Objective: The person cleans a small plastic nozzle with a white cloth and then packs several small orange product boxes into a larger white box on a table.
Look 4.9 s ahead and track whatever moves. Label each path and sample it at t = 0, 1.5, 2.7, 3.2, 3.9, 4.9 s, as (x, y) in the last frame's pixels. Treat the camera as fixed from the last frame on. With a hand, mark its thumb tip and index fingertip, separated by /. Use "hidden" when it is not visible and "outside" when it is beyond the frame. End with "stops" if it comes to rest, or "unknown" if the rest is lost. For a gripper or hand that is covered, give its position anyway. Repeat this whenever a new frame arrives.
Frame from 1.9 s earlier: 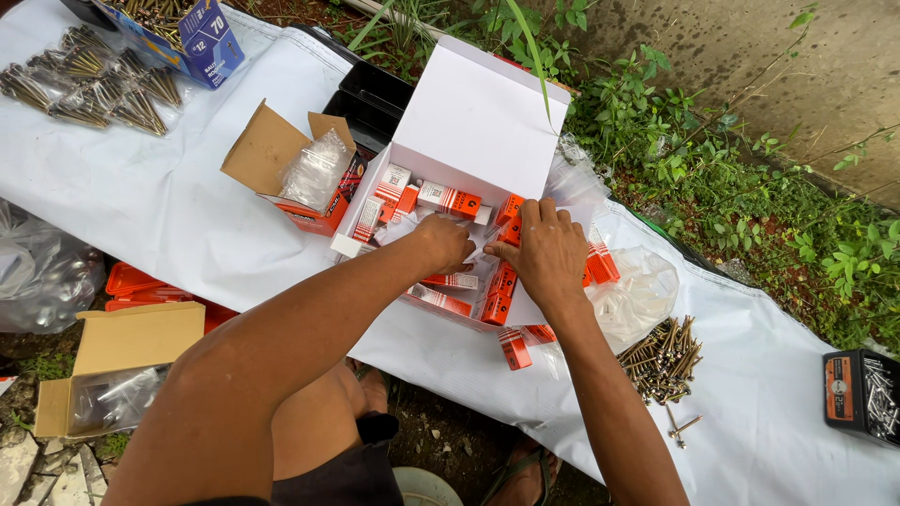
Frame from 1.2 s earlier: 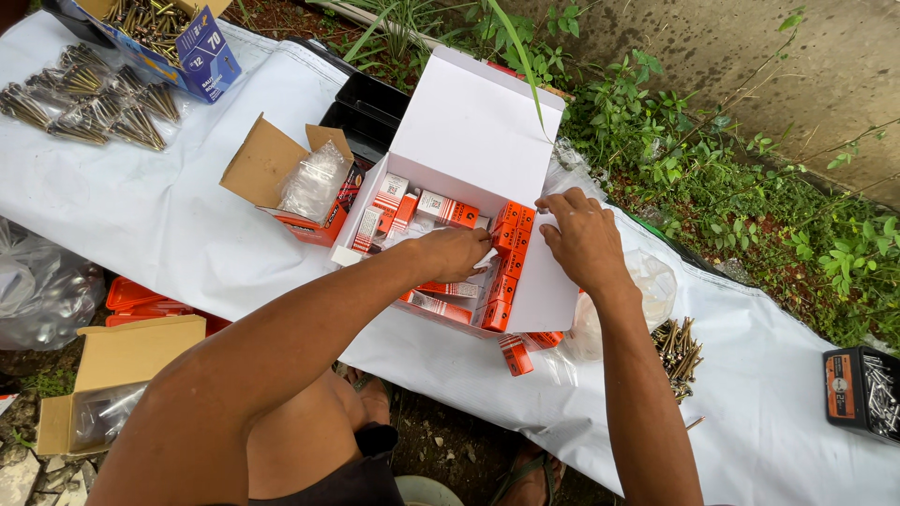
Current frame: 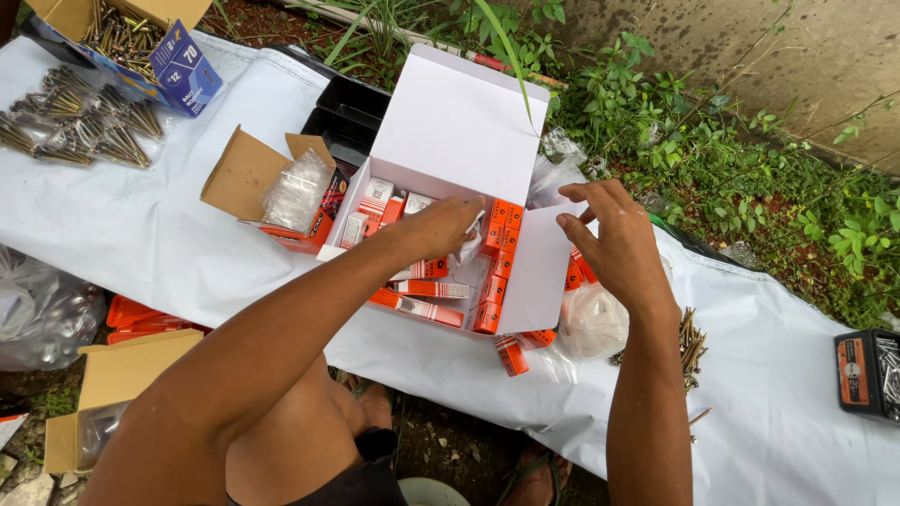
white cloth: (470, 239) (485, 102) (564, 169) (593, 216) (577, 160) (578, 159)
left hand: (467, 238)/(474, 215) (481, 104)/(479, 93) (523, 142)/(553, 153) (596, 233)/(596, 219) (565, 167)/(581, 162) (583, 164)/(604, 148)
right hand: (563, 217)/(562, 191) (620, 301)/(615, 300) (698, 238)/(700, 239) (640, 217)/(639, 208) (563, 209)/(587, 192) (563, 212)/(578, 193)

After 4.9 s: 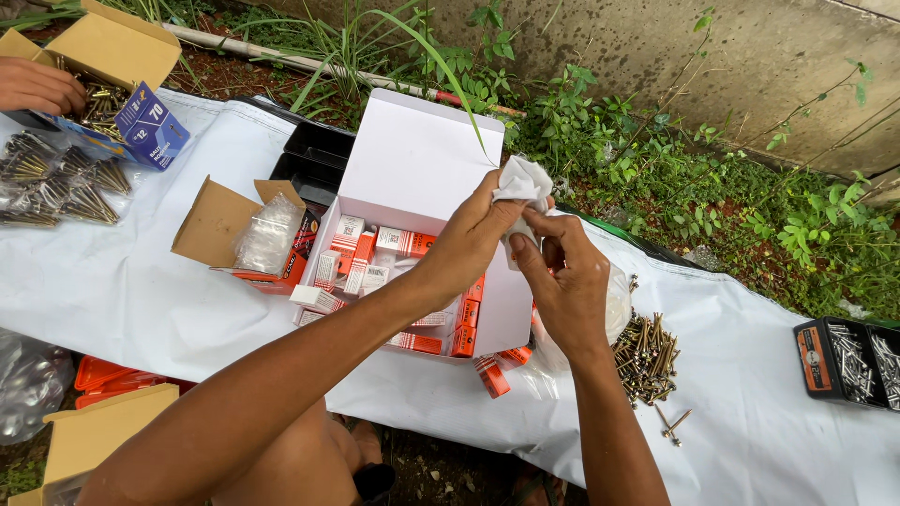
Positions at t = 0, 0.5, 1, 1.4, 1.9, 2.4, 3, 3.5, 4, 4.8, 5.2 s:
white cloth: (523, 190) (547, 208) (545, 236) (578, 253) (528, 233) (518, 220) (535, 239) (561, 215) (550, 193) (529, 191) (549, 302)
small white plastic nozzle bottle: hidden hidden (605, 233) (634, 233) (614, 227) (565, 235) (570, 218) (579, 231) hidden hidden (573, 229)
left hand: (526, 195)/(546, 178) (545, 223)/(553, 178) (541, 234)/(555, 188) (546, 259)/(583, 235) (516, 238)/(532, 227) (501, 185)/(529, 169) (510, 185)/(558, 187) (545, 243)/(566, 185) (540, 224)/(547, 171) (522, 215)/(517, 212) (561, 302)/(555, 274)
right hand: (518, 238)/(530, 219) (541, 240)/(558, 206) (573, 225)/(597, 215) (621, 228)/(614, 222) (657, 223)/(634, 210) (565, 232)/(574, 222) (599, 209)/(588, 203) (556, 229)/(574, 219) (560, 220)/(566, 195) (531, 230)/(552, 204) (578, 262)/(568, 211)

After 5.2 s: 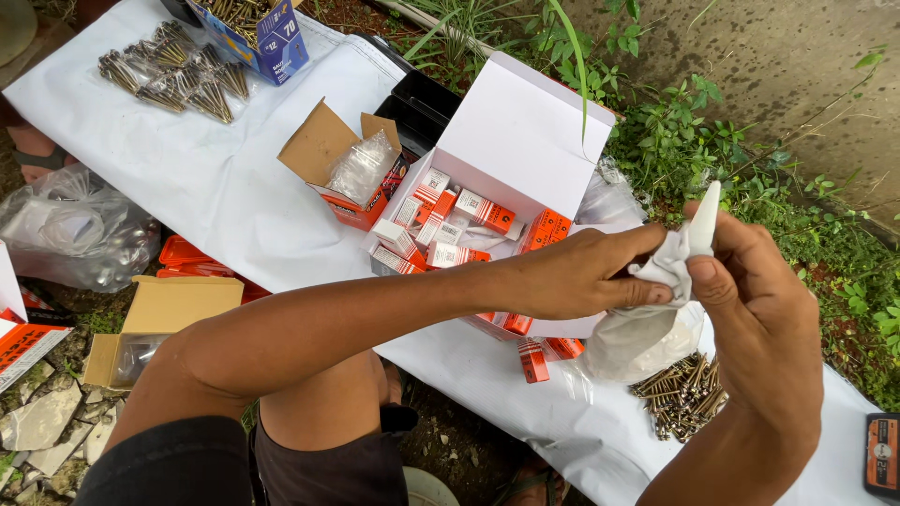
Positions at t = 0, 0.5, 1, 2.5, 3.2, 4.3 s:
white cloth: (650, 295) (530, 271) (476, 259) (555, 235) (571, 251) (584, 249)
small white plastic nozzle bottle: (700, 228) (701, 237) (695, 241) (673, 227) (681, 237) (663, 243)
small orange and white product box: (458, 256) (458, 256) hidden (581, 271) (596, 308) (595, 292)
left hand: (667, 297)/(661, 270) (449, 239)/(464, 243) (443, 263)/(452, 253) (557, 274)/(578, 248) (583, 300)/(625, 227) (583, 293)/(616, 236)
right hand: (700, 261)/(696, 210) (702, 236)/(717, 225) (691, 248)/(710, 237) (702, 243)/(709, 223) (733, 256)/(728, 229) (691, 255)/(696, 236)

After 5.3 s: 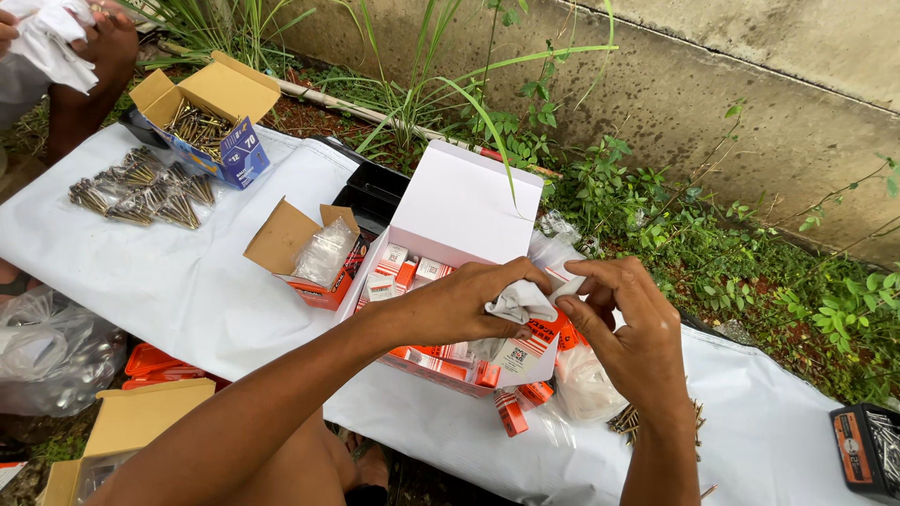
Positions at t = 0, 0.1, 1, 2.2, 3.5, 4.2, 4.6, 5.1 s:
white cloth: (520, 302) (518, 299) (505, 254) (521, 279) (515, 276) (466, 272) (466, 297) (465, 307)
small orange and white product box: (533, 342) (528, 339) (528, 289) (545, 309) (532, 298) (501, 303) (489, 302) (487, 317)
left hand: (535, 334)/(551, 298) (531, 330)/(546, 297) (518, 284)/(512, 227) (542, 300)/(555, 264) (534, 288)/(553, 258) (462, 290)/(475, 264) (451, 307)/(459, 301) (463, 324)/(470, 313)
right hand: (562, 301)/(570, 270) (558, 299)/(567, 268) (559, 283)/(571, 257) (587, 282)/(614, 276) (558, 296)/(573, 272) (511, 317)/(528, 291) (474, 323)/(487, 312) (479, 329)/(484, 313)

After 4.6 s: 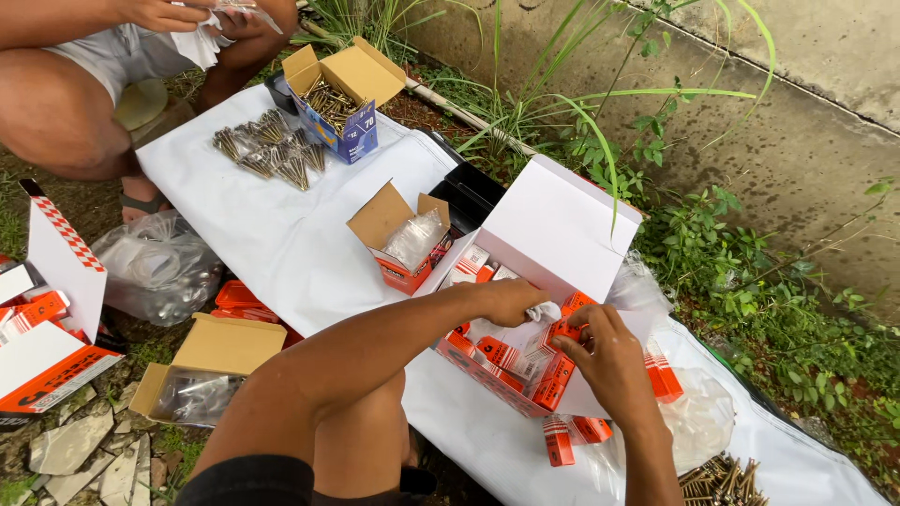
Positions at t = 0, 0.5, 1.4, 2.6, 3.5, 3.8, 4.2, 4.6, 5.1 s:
white cloth: (544, 312) (542, 321) (533, 348) (512, 296) hidden hidden (517, 304) (542, 293) (532, 328)
small orange and white product box: (570, 323) (560, 337) (563, 347) stops
left hand: (527, 318)/(536, 314) (537, 338)/(544, 329) (511, 355)/(541, 338) (507, 274)/(527, 268) (489, 344)/(517, 334) (505, 329)/(510, 322) (518, 291)/(535, 278) (544, 300)/(548, 291) (549, 313)/(547, 310)
right hand: (555, 340)/(570, 332) (554, 347)/(563, 333) (558, 354)/(566, 340) (580, 345)/(585, 334) (790, 349)/(790, 333) (890, 355)/(895, 335) (703, 389)/(688, 382) (703, 441)/(687, 420) (681, 437)/(671, 405)

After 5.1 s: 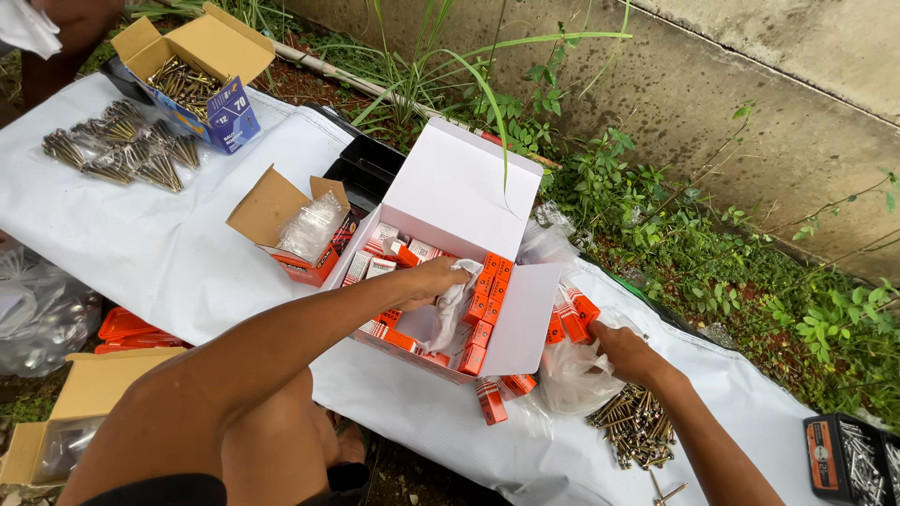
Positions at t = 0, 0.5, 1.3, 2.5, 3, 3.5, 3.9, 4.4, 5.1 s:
white cloth: (454, 295) (457, 292) (465, 246) (468, 240) (437, 286) (444, 341) (438, 352) (442, 353) (445, 355)
small orange and white product box: (579, 304) (579, 304) (591, 279) (517, 236) (477, 290) (467, 339) (468, 339) (468, 339) hidden
left hand: (467, 277)/(466, 275) (474, 279)/(477, 270) (458, 251)/(472, 242) (476, 256)/(502, 222) (428, 290)/(451, 288) (435, 341)/(443, 338) (424, 348)/(436, 345) (435, 357)/(439, 347) (438, 363)/(449, 355)
right hand: (600, 369)/(590, 342) (614, 348)/(605, 345) (584, 298)/(592, 277) (538, 266)/(549, 225) (485, 307)/(487, 272) (468, 350)/(466, 330) (496, 326)/(494, 305) (533, 354)/(541, 352) (487, 359)/(468, 340)

